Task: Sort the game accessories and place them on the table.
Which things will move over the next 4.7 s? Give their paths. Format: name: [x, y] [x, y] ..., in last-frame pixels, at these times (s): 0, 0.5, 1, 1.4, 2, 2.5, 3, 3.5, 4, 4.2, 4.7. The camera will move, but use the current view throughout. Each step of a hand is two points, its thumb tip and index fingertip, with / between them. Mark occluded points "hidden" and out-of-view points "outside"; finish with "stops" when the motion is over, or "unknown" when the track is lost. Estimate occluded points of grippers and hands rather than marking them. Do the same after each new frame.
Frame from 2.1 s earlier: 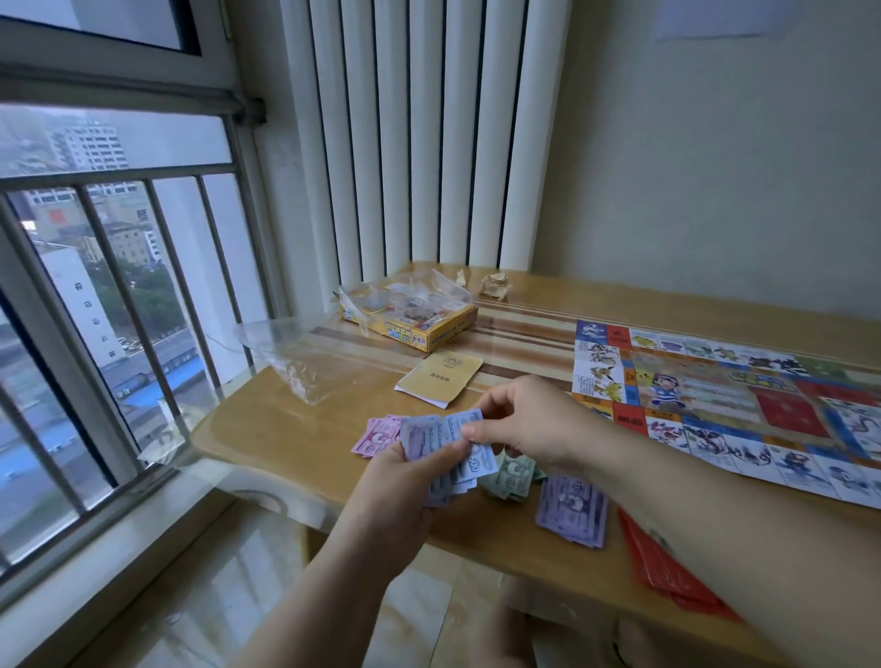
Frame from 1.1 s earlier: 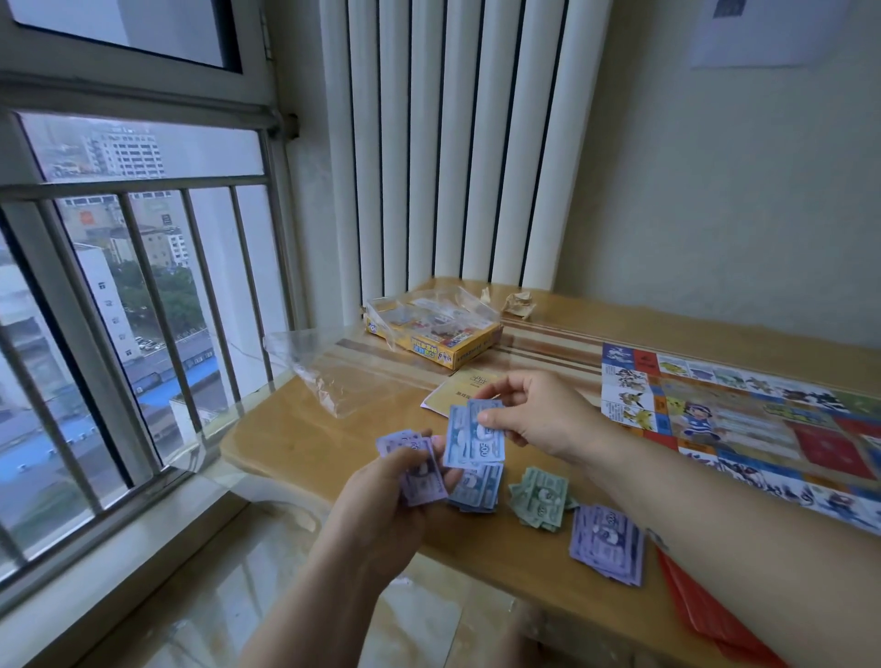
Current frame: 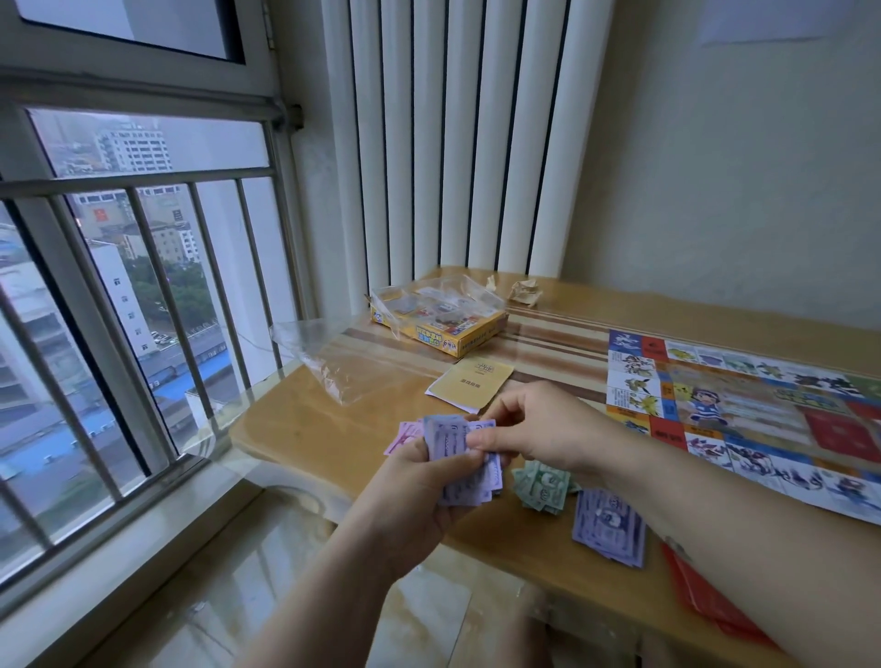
mixed stack of play money: [457, 457] [509, 469] [542, 460] [575, 462] [580, 458] [572, 446] [567, 445] [481, 437] [510, 452] [527, 458] [550, 461]
purple play bills: hidden [569, 471] [603, 467] [626, 466] [636, 457] [641, 450] [648, 442] [644, 496] [616, 517] stops
left hand: [481, 454]/[497, 431] [549, 469]/[556, 454] [577, 468]/[596, 448] [596, 464]/[623, 454] [595, 456]/[613, 444] [615, 449]/[616, 441] [615, 445]/[612, 442] [515, 413]/[518, 422] [523, 419]/[550, 440] [538, 435]/[570, 443] [572, 456]/[587, 453]
right hand: [459, 442]/[474, 440] [542, 451]/[545, 459] [587, 444]/[586, 438] [609, 449]/[619, 444] [605, 451]/[599, 436] [605, 436]/[601, 412] [615, 429]/[603, 399] [628, 473]/[604, 444] [597, 490]/[597, 458] [595, 468]/[602, 438] [572, 442]/[591, 454]

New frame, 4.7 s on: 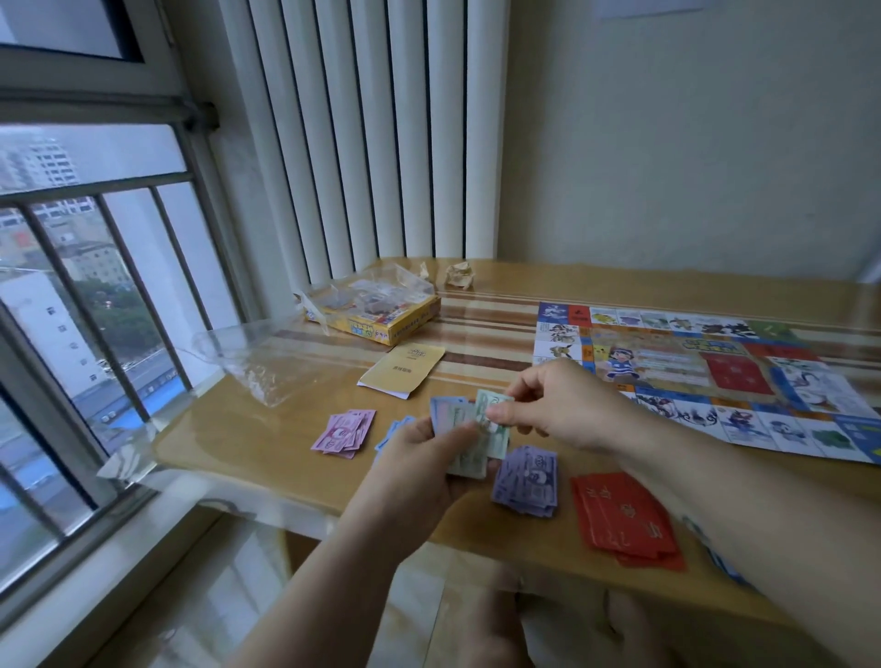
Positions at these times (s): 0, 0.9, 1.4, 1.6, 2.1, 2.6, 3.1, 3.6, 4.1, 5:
mixed stack of play money: [460, 431] [437, 422] [441, 423] [435, 433] [437, 421] [379, 420] [413, 435] [392, 425] [388, 414] [393, 411]
green play bills: [493, 421] [488, 430] [483, 422] [487, 420] [482, 419] [468, 445] [471, 457] stops
pink play bills: hidden hidden hidden hidden hidden hidden hidden [433, 430] [441, 410] [448, 411]
left hand: [479, 423]/[493, 419] [463, 417]/[470, 409] [466, 412]/[480, 412] [449, 429]/[462, 424] [470, 420]/[481, 415] [388, 400]/[400, 386] [426, 437]/[442, 408] [413, 425]/[428, 403] [417, 414]/[423, 386] [420, 412]/[430, 399]
right hand: [479, 410]/[497, 419] [483, 418]/[485, 408] [480, 414]/[480, 399] [487, 410]/[485, 400] [477, 406]/[473, 394] [463, 423]/[460, 406] [413, 395]/[437, 393] [416, 417]/[421, 404] [421, 396]/[429, 378] [437, 399]/[440, 388]

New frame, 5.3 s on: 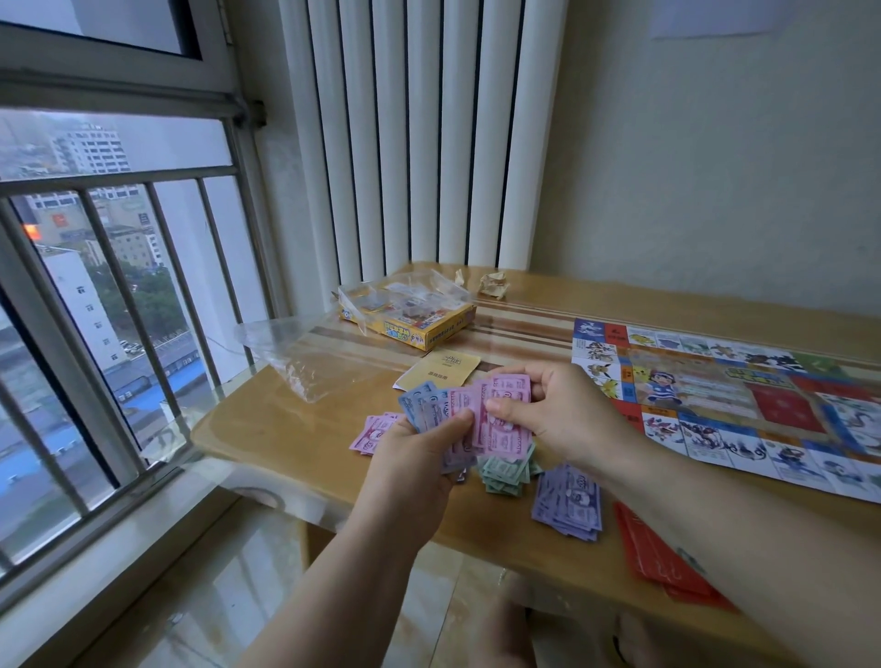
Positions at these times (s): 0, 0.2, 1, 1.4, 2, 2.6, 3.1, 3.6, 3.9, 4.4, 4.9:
mixed stack of play money: [435, 417] [430, 415] [293, 425] [293, 426] [450, 433] [466, 434] [483, 447] [412, 437] [419, 447] [368, 443] [357, 432]
pink play bills: [501, 415] [490, 403] [376, 414] [368, 426] [368, 426] [368, 426] [368, 426] [368, 426] [368, 426] hidden hidden
purple play bill: hidden hidden hidden hidden [487, 426] [574, 491] [566, 505] stops
green play bill: hidden hidden hidden hidden hidden [485, 432] [525, 452] [505, 462] [502, 470] stops
pink play bill: hidden hidden hidden hidden hidden hidden hidden hidden hidden [378, 450] [396, 421]
left hand: [474, 413]/[480, 404] [459, 404]/[471, 394] [304, 413]/[305, 389] [306, 415]/[315, 387] [471, 435]/[491, 415] [479, 433]/[491, 413] [512, 451]/[524, 435] [423, 440]/[434, 424] [436, 450]/[443, 425] [389, 445]/[401, 421] [378, 427]/[385, 406]
right hand: [484, 405]/[480, 380] [473, 392]/[471, 372] [368, 409]/[371, 391] [377, 394]/[397, 371] [464, 415]/[473, 422] [547, 461]/[559, 458] [502, 430]/[506, 412] [498, 441]/[513, 428] [444, 410]/[461, 414] [437, 424]/[439, 410] [391, 401]/[405, 405]

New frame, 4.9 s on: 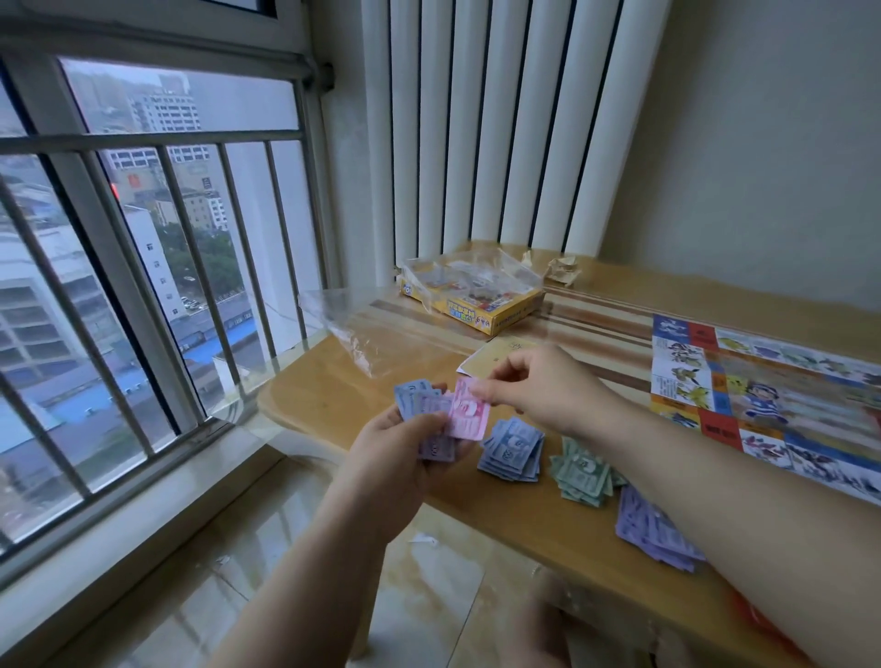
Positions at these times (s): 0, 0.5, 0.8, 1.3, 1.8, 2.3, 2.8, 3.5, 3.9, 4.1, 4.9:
mixed stack of play money: [427, 417] [369, 408] [427, 412] [522, 432] [570, 445] [502, 432] [472, 422] [413, 406] [392, 402] [450, 407] [499, 424]
pink play bill: [468, 409] [439, 412] [439, 412] [439, 412] [439, 412] [439, 412] hidden hidden hidden hidden hidden
purple play bill: hidden [381, 413] [456, 419] [650, 475] [657, 526] stops
green play bill: hidden hidden hidden [535, 440] [608, 461] [587, 475] stops
blue play bill: hidden hidden hidden hidden hidden [515, 438] [538, 414] [513, 446] [513, 446] [513, 446] hidden
pink play bill: hidden hidden hidden hidden hidden hidden [504, 432] [462, 404] [446, 412] stops
left hand: [450, 414]/[458, 393] [386, 413]/[395, 382] [457, 418]/[465, 390] [541, 439]/[564, 420] [612, 455]/[621, 436] [525, 442]/[537, 418] [483, 420]/[498, 408] [436, 398]/[440, 375] [412, 400]/[419, 371] [475, 408]/[484, 381] [516, 413]/[536, 413]
right hand: [465, 388]/[482, 394] [436, 360]/[449, 363] [439, 398]/[456, 401] [637, 449]/[641, 439] [601, 429]/[613, 434] [566, 411]/[583, 410] [528, 403]/[530, 399] [450, 385]/[461, 380] [435, 346]/[450, 359] [449, 393]/[471, 393] [522, 408]/[535, 404]

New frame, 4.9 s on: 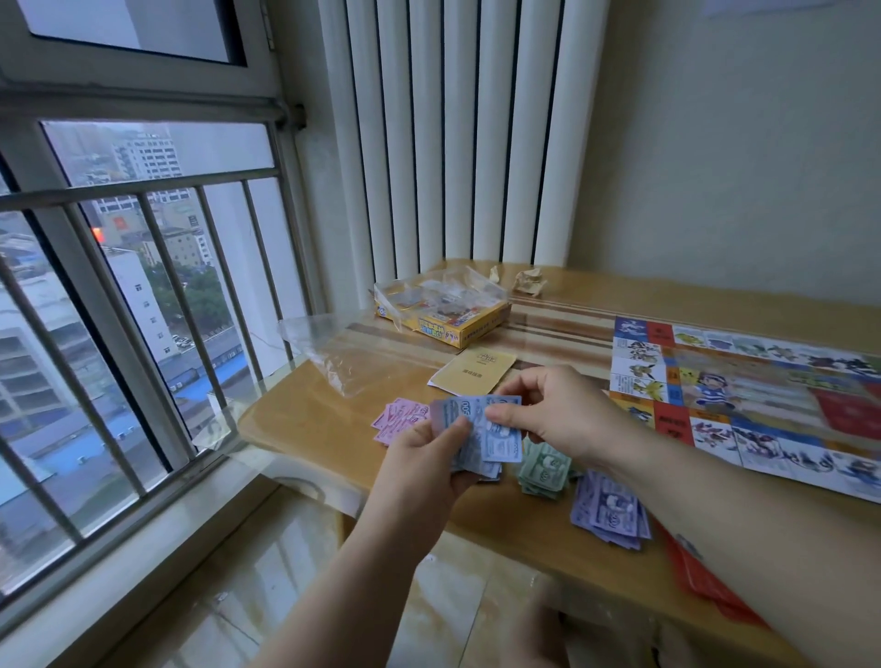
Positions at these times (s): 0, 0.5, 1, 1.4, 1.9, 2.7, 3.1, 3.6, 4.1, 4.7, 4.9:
mixed stack of play money: [457, 428] [451, 430] [447, 420] [436, 418] [437, 417] [411, 421] [403, 418] [453, 424] [414, 397] [409, 411] [412, 423]
blue play bills: [501, 428] [496, 431] [492, 431] [491, 423] [494, 419] [493, 401] [478, 440] [481, 451] stops
left hand: [472, 417]/[489, 416] [471, 428]/[483, 419] [464, 414]/[478, 408] [456, 409]/[468, 405] [466, 415]/[476, 404] [431, 402]/[440, 394] [409, 414]/[427, 393] [451, 408]/[472, 400] [402, 380]/[424, 380] [403, 410]/[408, 405] [405, 407]/[409, 410]
right hand: [478, 412]/[489, 407] [479, 408]/[480, 394] [474, 410]/[473, 399] [481, 409]/[483, 396] [487, 401]/[492, 383] [495, 385]/[493, 383] [474, 425]/[473, 397] [453, 405]/[459, 411] [420, 383]/[421, 381] [398, 400]/[417, 397] [406, 400]/[417, 402]

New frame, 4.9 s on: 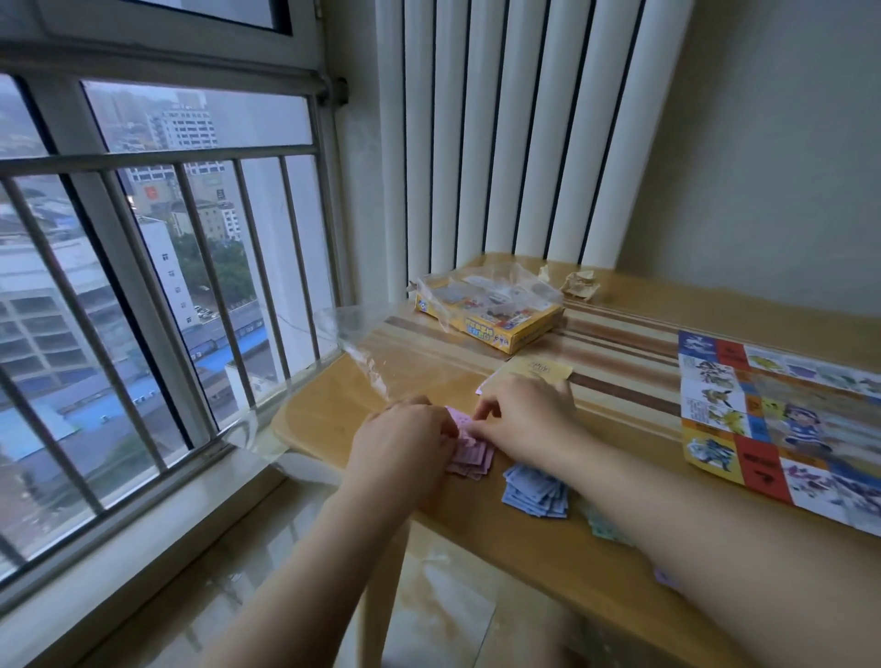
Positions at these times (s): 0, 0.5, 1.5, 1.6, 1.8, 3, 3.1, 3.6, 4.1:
left hand: [457, 421]/[458, 424] [688, 433]/[678, 411] outside/[846, 569] outside/[836, 566] outside/[824, 577] outside outside outside outside
right hand: [457, 413]/[468, 416] [731, 458]/[699, 451] outside outside outside outside outside outside outside

